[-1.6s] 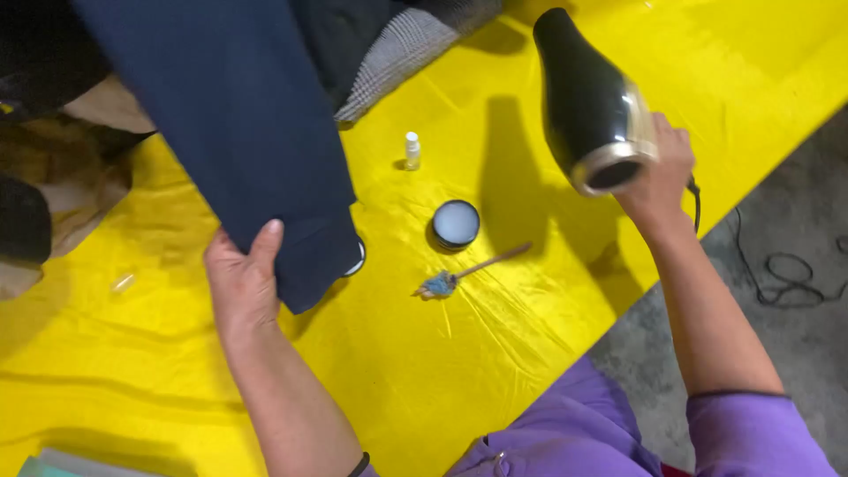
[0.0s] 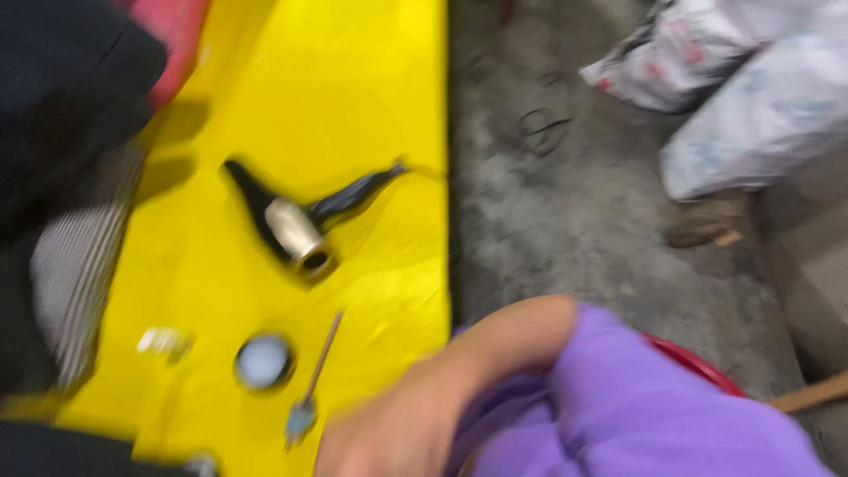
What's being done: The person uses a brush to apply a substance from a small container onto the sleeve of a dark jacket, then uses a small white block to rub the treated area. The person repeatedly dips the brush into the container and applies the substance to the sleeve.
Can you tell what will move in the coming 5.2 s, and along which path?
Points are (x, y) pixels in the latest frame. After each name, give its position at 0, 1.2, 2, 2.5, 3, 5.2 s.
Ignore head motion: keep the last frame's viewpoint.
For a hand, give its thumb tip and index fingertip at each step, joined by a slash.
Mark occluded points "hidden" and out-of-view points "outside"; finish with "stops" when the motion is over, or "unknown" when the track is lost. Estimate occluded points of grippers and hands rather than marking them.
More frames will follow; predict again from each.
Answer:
wooden-handled brush with blue head: (303, 411) (260, 349) (257, 352) (271, 352) (256, 362) (258, 367)

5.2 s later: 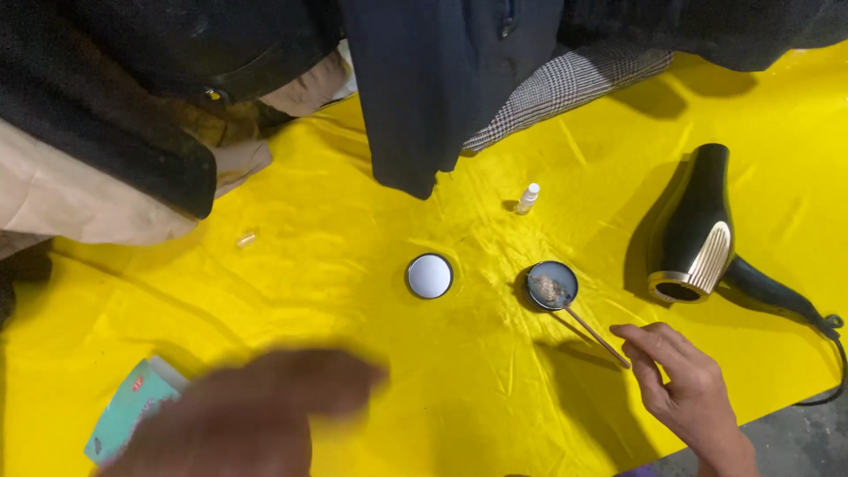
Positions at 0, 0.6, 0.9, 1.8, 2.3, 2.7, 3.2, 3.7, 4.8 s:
wooden-handled brush with blue head: (556, 297) (553, 299) (555, 300) (423, 330) (390, 305) (356, 125) (396, 136) (442, 250) (559, 278)
navy jacket with long sleeve: (408, 86) (403, 58) (413, 98) (413, 146) (401, 141) (374, 143) (324, 126) (338, 139) (351, 130)
left hand: (282, 339)/(338, 314) (404, 155)/(370, 138) (405, 210)/(395, 194) (418, 337)/(415, 302) (404, 339)/(404, 308) (378, 348)/(367, 318) (300, 344)/(318, 311) (330, 338)/(342, 299) (377, 333)/(386, 318)
right hand: (630, 350)/(614, 333) (582, 344)/(591, 309) (590, 336)/(586, 317) (493, 304)/(456, 298) (461, 275)/(423, 277) (444, 145)/(415, 136) (468, 176)/(450, 170) (511, 276)/(482, 265) (604, 325)/(589, 299)

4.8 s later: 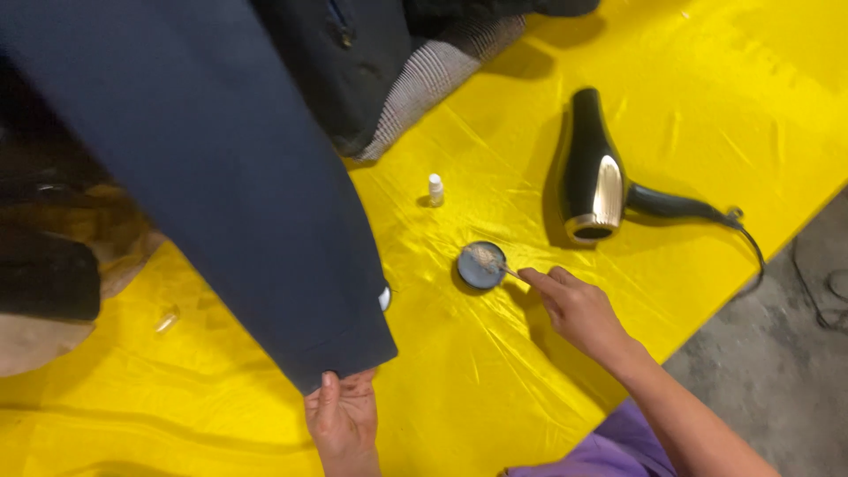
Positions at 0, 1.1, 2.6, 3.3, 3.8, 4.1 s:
wooden-handled brush with blue head: (492, 261) (286, 285) (316, 349) (297, 312) (331, 306) (331, 319)
navy jacket with long sleeve: (225, 186) (264, 159) (301, 178) (278, 166) (199, 181) (186, 176)
left hand: (330, 377)/(336, 358) (343, 361)/(350, 370) (351, 363)/(356, 364) (344, 360)/(348, 351) (281, 397)/(266, 370) (276, 398)/(275, 370)
right hand: (544, 292)/(523, 272) (379, 277)/(338, 282) (372, 275)/(377, 284) (386, 264)/(385, 285) (393, 211)/(393, 239) (384, 216)/(381, 238)

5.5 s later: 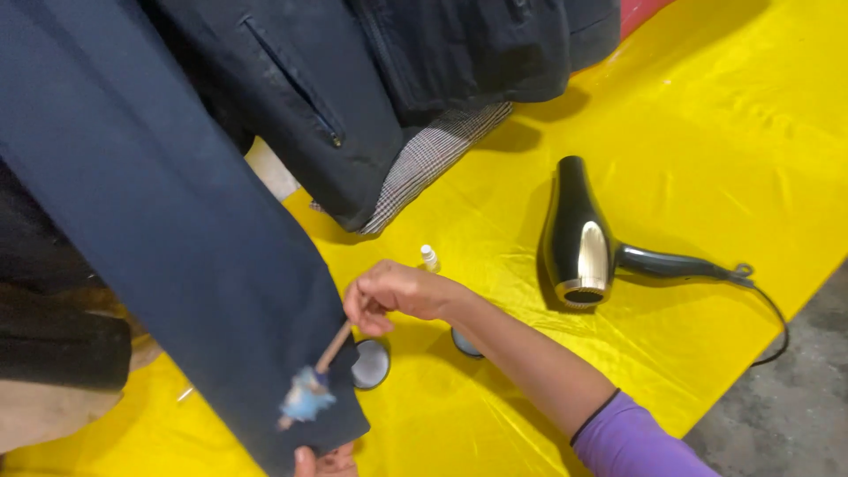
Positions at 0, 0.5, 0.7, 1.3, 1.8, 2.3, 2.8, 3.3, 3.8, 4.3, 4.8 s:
wooden-handled brush with blue head: (313, 387) (274, 349) (295, 431) (292, 444) (361, 376) (487, 330) (485, 332) (482, 329) (484, 334) (493, 339) (506, 344)
navy jacket with long sleeve: hidden (263, 266) (287, 269) (292, 267) (263, 276) (239, 302) (237, 297) stops
right hand: (359, 278)/(350, 316) (357, 282)/(351, 299) (346, 322)/(347, 345) (342, 342)/(347, 361) (412, 277)/(413, 302) (571, 331)/(565, 338) (564, 332)/(558, 338) (559, 334)/(552, 338) (565, 351)/(562, 356) (574, 368)/(571, 363) (586, 382)/(591, 373)

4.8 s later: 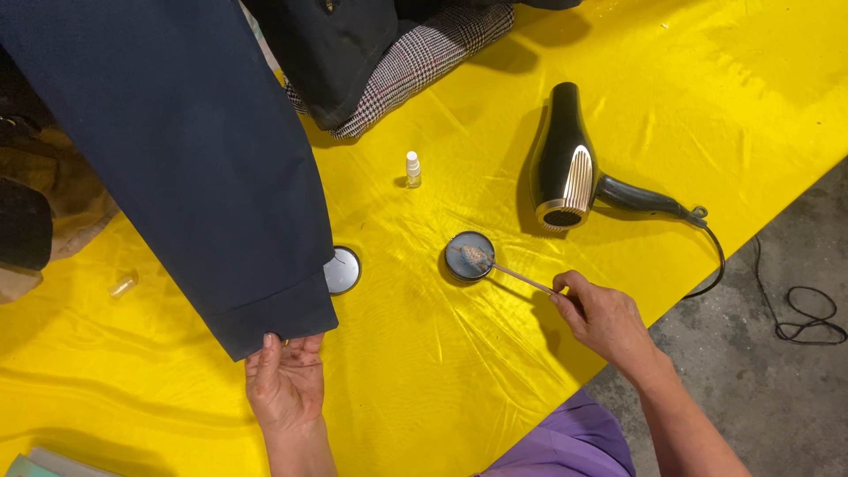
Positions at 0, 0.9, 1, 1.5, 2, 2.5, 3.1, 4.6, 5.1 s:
wooden-handled brush with blue head: (484, 261) (477, 260) (480, 258) (473, 255) (474, 256) (477, 256) (474, 262) (480, 247) (253, 216)
navy jacket with long sleeve: (199, 166) (189, 155) (194, 155) (182, 155) (181, 162) (185, 162) (188, 161) (182, 171) (224, 130)
right hand: (554, 299)/(560, 292) (523, 301)/(519, 275) (513, 293)/(509, 265) (507, 275)/(490, 253) (517, 282)/(490, 252) (518, 277)/(492, 252) (514, 281)/(488, 256) (523, 276)/(496, 248) (339, 232)/(289, 219)

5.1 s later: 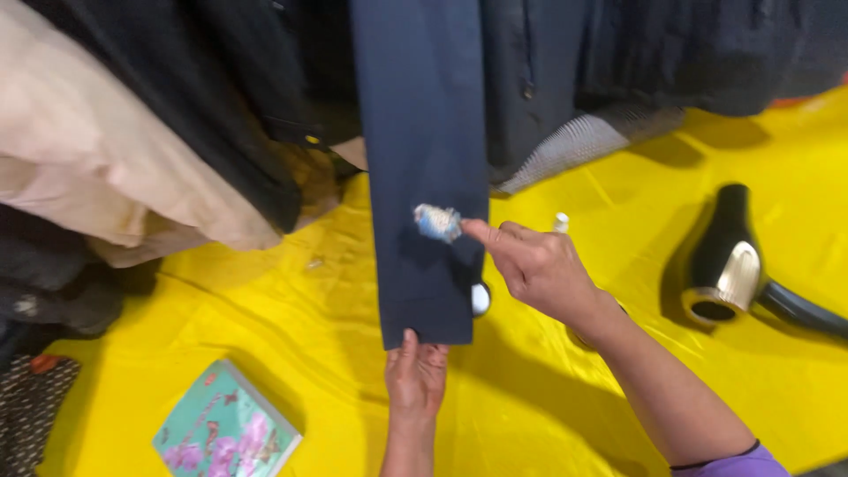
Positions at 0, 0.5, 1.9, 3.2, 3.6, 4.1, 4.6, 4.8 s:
wooden-handled brush with blue head: (441, 224) (394, 277) (415, 266) (431, 231) (408, 241) (396, 332) (528, 205) (483, 240)
navy jacket with long sleeve: (424, 166) (415, 152) (369, 144) (358, 144) (370, 150) (420, 177) (437, 196) (433, 205)
left hand: (408, 331)/(404, 305) (398, 333)/(398, 312) (343, 343)/(348, 315) (330, 346)/(335, 315) (360, 342)/(357, 318) (402, 335)/(406, 329) (409, 332)/(413, 327) (416, 337)/(419, 321)
right hand: (497, 252)/(466, 232) (452, 247)/(409, 245) (476, 235)/(435, 235) (476, 256)/(450, 242) (468, 263)/(429, 249) (469, 318)/(412, 312) (512, 244)/(505, 241) (482, 280)/(476, 268)

